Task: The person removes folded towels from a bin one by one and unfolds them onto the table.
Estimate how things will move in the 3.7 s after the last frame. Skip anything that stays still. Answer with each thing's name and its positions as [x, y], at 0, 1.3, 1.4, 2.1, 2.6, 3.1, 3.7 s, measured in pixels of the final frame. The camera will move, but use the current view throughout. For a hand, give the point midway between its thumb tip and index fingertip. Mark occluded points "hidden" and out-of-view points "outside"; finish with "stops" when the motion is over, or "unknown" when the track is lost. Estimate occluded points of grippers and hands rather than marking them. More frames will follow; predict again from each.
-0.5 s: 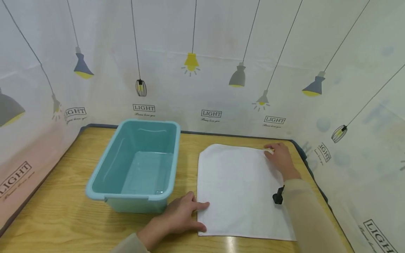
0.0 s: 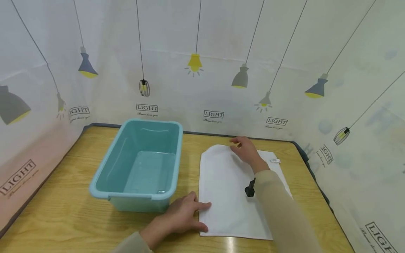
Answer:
right hand: [230, 143] [212, 151] [211, 149] [207, 149] [204, 155] [235, 150] [258, 159]

